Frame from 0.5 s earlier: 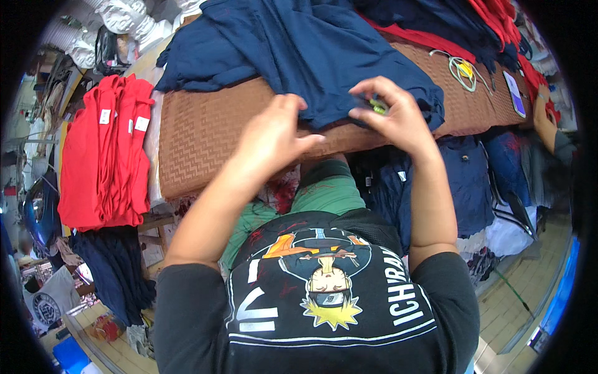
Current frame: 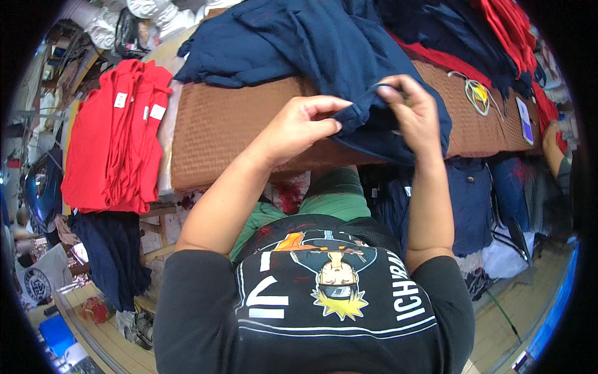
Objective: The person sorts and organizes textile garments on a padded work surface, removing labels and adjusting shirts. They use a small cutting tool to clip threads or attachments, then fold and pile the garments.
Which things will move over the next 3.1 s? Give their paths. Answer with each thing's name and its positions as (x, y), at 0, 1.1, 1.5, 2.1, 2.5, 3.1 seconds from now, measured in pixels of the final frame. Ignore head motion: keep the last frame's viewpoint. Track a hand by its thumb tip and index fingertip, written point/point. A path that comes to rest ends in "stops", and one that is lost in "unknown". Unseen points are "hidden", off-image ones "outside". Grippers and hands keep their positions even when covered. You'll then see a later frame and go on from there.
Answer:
navy blue shirt: (322, 65) (331, 68) (331, 69) (307, 77) (313, 47) (277, 6)
left hand: (341, 123)/(354, 110) (347, 118)/(345, 92) (354, 122)/(357, 102) (180, 103)/(174, 90) (250, 73)/(250, 67) unknown
right hand: (376, 92)/(377, 88) (376, 131)/(385, 113) (380, 121)/(388, 108) (441, 117)/(443, 112) (413, 100)/(420, 92) (522, 49)/(516, 53)

